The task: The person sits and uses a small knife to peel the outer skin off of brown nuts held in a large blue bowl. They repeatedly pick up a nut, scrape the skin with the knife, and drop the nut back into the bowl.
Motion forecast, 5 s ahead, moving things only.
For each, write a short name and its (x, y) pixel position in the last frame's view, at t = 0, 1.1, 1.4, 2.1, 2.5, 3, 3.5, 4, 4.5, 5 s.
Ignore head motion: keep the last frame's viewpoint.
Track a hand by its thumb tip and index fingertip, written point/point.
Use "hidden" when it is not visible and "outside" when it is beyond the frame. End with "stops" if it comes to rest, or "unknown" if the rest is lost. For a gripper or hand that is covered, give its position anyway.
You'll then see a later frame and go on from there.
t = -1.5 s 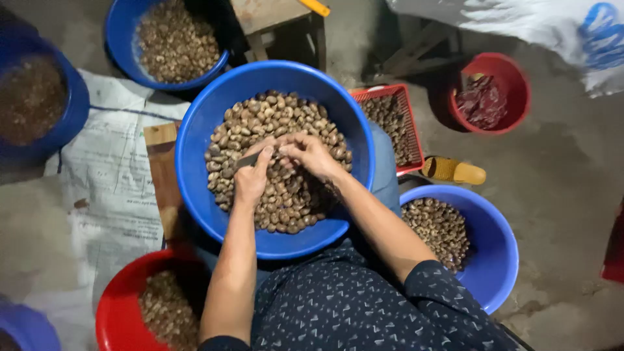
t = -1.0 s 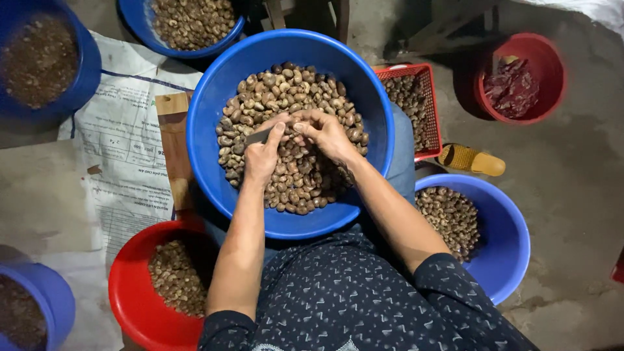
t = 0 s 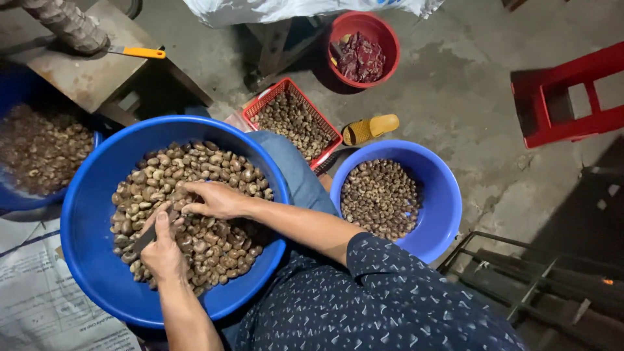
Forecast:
right hand: (183, 210)/(186, 195) (185, 209)/(185, 200) (187, 208)/(184, 198) (185, 209)/(188, 201) (185, 210)/(186, 199) (180, 206)/(179, 201) stops

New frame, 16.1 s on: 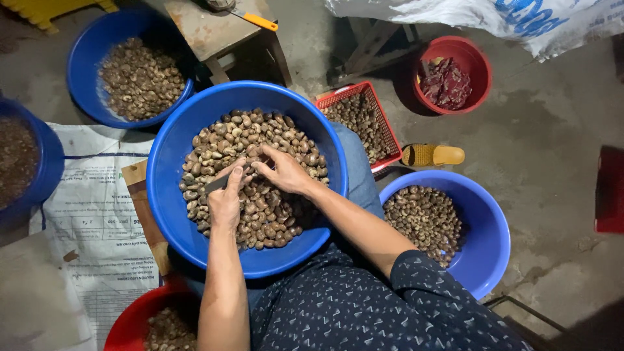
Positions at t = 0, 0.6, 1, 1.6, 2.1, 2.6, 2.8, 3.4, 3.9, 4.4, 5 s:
right hand: (253, 165)/(252, 154) (253, 169)/(249, 153) (255, 171)/(249, 153) (254, 171)/(251, 152) (254, 169)/(251, 156) (255, 172)/(255, 161) (255, 170)/(256, 160) (255, 170)/(255, 159) (255, 168)/(253, 161) (254, 167)/(255, 164) (253, 164)/(250, 167)

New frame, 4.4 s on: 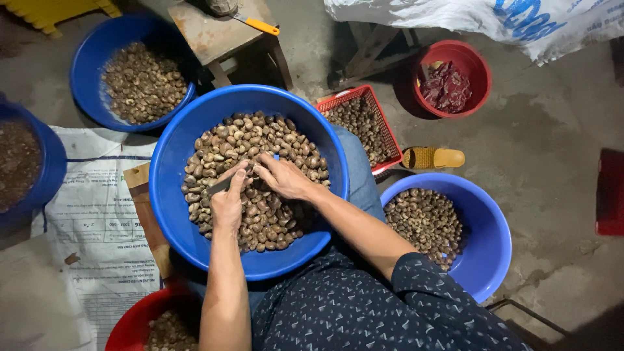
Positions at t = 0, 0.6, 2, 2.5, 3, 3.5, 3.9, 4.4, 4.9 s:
brown nut: (252, 169) (251, 167) (250, 169) (251, 173) (306, 154) hidden hidden hidden hidden
left hand: (243, 170)/(245, 162) (239, 169)/(241, 161) (239, 168)/(244, 161) (243, 170)/(246, 163) (232, 170)/(232, 166) (239, 168)/(240, 164) stops
right hand: (256, 169)/(257, 167) (254, 167)/(251, 169) (253, 169)/(249, 159) (253, 175)/(250, 160) (304, 159)/(305, 140) (407, 202)/(414, 202) (395, 161)/(403, 151) (279, 150)/(275, 148) (283, 148)/(283, 147)

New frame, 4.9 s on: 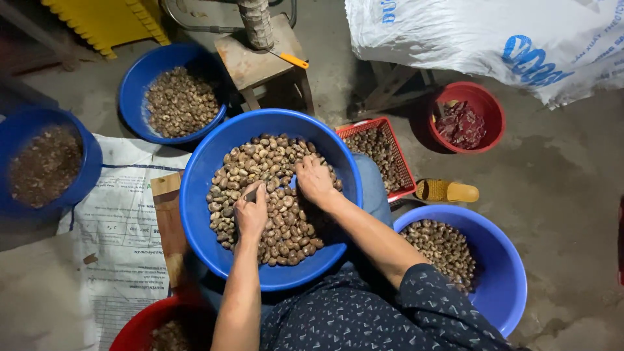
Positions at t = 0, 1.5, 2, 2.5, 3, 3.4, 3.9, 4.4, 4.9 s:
left hand: (263, 188)/(264, 185) (276, 186)/(278, 182) (268, 184)/(272, 180) (273, 184)/(274, 180) (273, 185)/(274, 180) (271, 185)/(273, 179) (270, 184)/(272, 179) (266, 182)/(270, 179) (265, 181)/(270, 178)
right hand: (302, 172)/(302, 170) (281, 191)/(282, 179) stops

